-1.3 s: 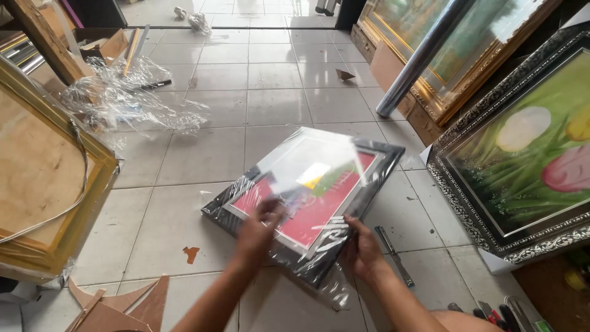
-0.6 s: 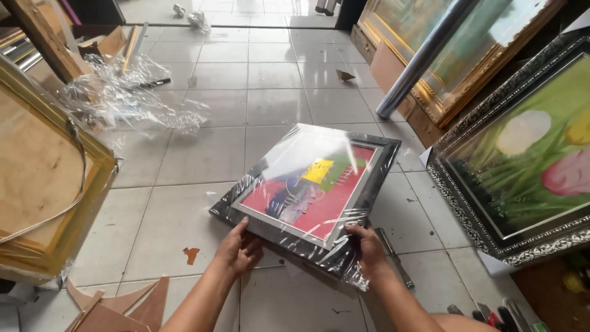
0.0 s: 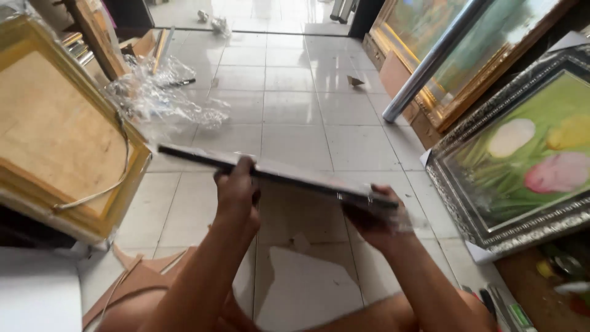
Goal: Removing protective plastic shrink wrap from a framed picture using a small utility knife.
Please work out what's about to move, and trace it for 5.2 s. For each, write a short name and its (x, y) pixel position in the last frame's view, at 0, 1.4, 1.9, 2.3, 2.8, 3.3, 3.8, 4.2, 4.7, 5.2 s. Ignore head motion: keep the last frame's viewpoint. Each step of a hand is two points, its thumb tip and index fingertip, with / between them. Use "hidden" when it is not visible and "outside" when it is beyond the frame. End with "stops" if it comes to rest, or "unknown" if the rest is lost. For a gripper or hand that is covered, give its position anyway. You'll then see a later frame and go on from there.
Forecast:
black framed picture in plastic wrap: (281, 180) (250, 208) (243, 166) (250, 176) (251, 174) (259, 168) (257, 158) (260, 162) (255, 143) (261, 144)
left hand: (255, 162)/(236, 165) (213, 187)/(217, 198) (147, 176)/(158, 96) (121, 119)/(134, 80) (170, 113)/(124, 36) (297, 120)/(275, 95) (307, 117)/(300, 69) (310, 107)/(310, 101) (308, 86)/(309, 98) (322, 89)/(299, 102)
right hand: (371, 185)/(358, 189) (363, 226)/(350, 160) (343, 130)/(339, 116) (350, 115)/(331, 87) (348, 106)/(344, 88) (339, 101)/(331, 92) (343, 105)/(335, 104) (334, 109)/(335, 95) (341, 102)/(333, 100) (326, 103)/(331, 99)

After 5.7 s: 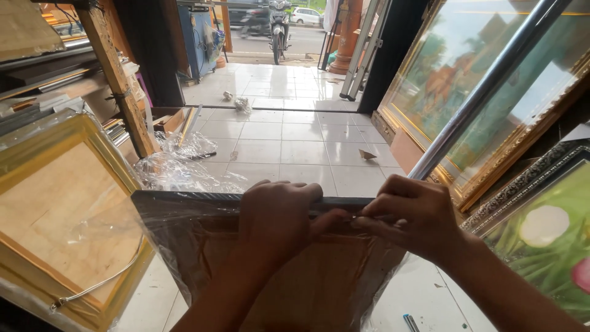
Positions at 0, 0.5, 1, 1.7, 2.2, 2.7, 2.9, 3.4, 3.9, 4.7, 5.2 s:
black framed picture in plastic wrap: (284, 281) (276, 329) outside outside (284, 304) (288, 262) (287, 257) (278, 269) (273, 275) (272, 286) (269, 288)
metal stapler with teal tip: (411, 324) (411, 324) (411, 324) (411, 324) (411, 324) outside (410, 330) (406, 319) (392, 243) (375, 219) (377, 218)
left hand: (339, 215)/(314, 207) (357, 288)/(293, 250) outside outside (341, 237)/(313, 225) (333, 196)/(293, 200) (331, 191)/(293, 197) (335, 199)/(304, 198) (338, 208)/(310, 206) (337, 220)/(316, 211) (340, 228)/(313, 209)
right hand: (355, 219)/(368, 218) (370, 272)/(381, 253) outside outside (355, 235)/(365, 214) (407, 331)/(425, 322) (407, 329)/(413, 329) (412, 289)/(398, 307) (391, 244)/(378, 212) (359, 233)/(371, 230) (356, 234)/(372, 234)

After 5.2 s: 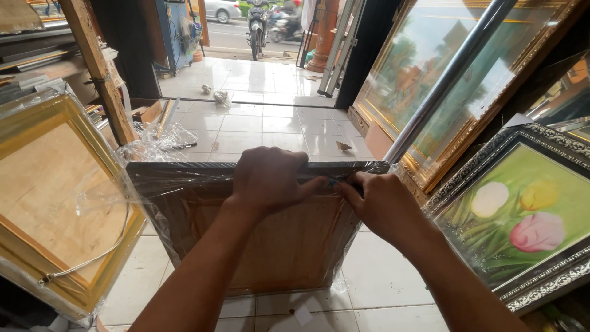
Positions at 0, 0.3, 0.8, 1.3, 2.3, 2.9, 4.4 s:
metal stapler with teal tip: (352, 188) (354, 198) (356, 229) (348, 182) (345, 183) (348, 181) (335, 186)
left hand: (321, 182)/(298, 170) (318, 169)/(298, 173) (313, 170)/(297, 166) (314, 170)/(299, 164) (314, 175)/(300, 167) (320, 176)/(299, 166) (285, 158)/(294, 162)
right hand: (334, 188)/(348, 191) (340, 203)/(342, 195) (353, 180)/(350, 202) (345, 174)/(337, 179) (338, 182)/(340, 181) (334, 179)/(343, 177) (324, 179)/(319, 167)

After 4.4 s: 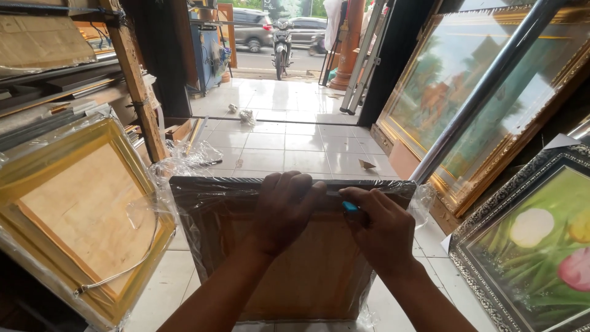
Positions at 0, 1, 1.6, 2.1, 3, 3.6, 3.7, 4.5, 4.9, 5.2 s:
metal stapler with teal tip: (360, 213) (365, 213) (360, 220) (345, 204) (351, 203) (352, 200) (352, 199) (369, 238) (359, 229) (344, 203)
left hand: (309, 183)/(318, 187) (320, 183)/(315, 178) (318, 187)/(311, 179) (319, 191)/(310, 184) (325, 195)/(313, 188) (324, 197)/(311, 185) (325, 197)/(310, 185) (321, 189)/(307, 185) (314, 185)/(307, 184) (311, 191)/(312, 180)
right hand: (349, 204)/(343, 193) (359, 201)/(356, 191) (351, 193)/(339, 188) (338, 201)/(338, 206) (341, 203)/(349, 208) (339, 199)/(348, 205) (340, 199)/(349, 203) (373, 185)/(368, 212) (345, 195)/(339, 203) (345, 197)/(341, 202)

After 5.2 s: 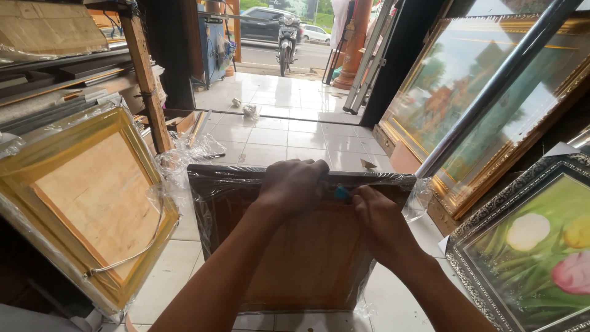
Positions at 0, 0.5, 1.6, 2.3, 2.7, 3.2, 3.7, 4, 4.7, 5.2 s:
black framed picture in plastic wrap: (293, 247) (292, 250) (291, 248) (308, 229) (314, 230) (329, 284) (309, 271) (309, 266) (292, 266) (291, 270)
metal stapler with teal tip: (352, 199) (348, 199) (358, 189) (405, 325) outside (406, 329) stops
left hand: (322, 186)/(322, 176) (322, 187)/(322, 178) (330, 201)/(318, 178) (328, 173)/(307, 172) (320, 198)/(309, 170) (324, 290)/(325, 301) (300, 301)/(304, 301) (327, 329)/(304, 329) (302, 302)/(311, 303) (302, 308)/(306, 311)
right hand: (355, 193)/(350, 197) (345, 202)/(349, 197) (352, 188)/(353, 196) (396, 319)/(401, 316) (385, 305)/(386, 320) (394, 289)/(373, 289) (366, 312)/(355, 310) (377, 297)/(364, 303) (386, 331)/(384, 318) (375, 307)/(368, 308)

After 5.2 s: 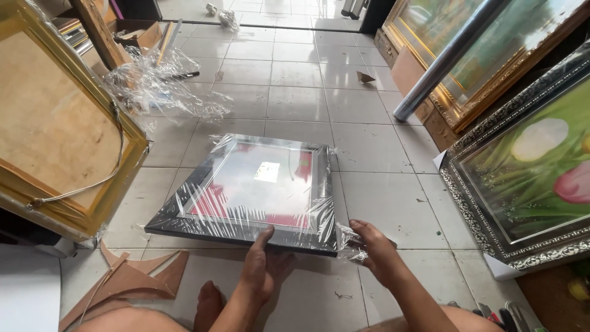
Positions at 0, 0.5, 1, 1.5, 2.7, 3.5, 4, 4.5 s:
black framed picture in plastic wrap: (260, 189) (259, 189) (260, 190) (261, 190) (259, 188) (257, 185) (290, 179) (318, 182)
left hand: (273, 227)/(278, 229) (272, 228)/(275, 229) (273, 230)/(275, 232) (274, 230)/(276, 232) (273, 228)/(284, 223) (271, 224)/(278, 219) (216, 222)/(249, 221) (225, 270)/(224, 276)
right hand: (353, 222)/(347, 224) (346, 230)/(342, 228) (347, 229)/(343, 227) (347, 229)/(342, 227) (319, 253)/(309, 226) (367, 219)/(340, 235) (399, 209)/(393, 216) (359, 213)/(333, 214)

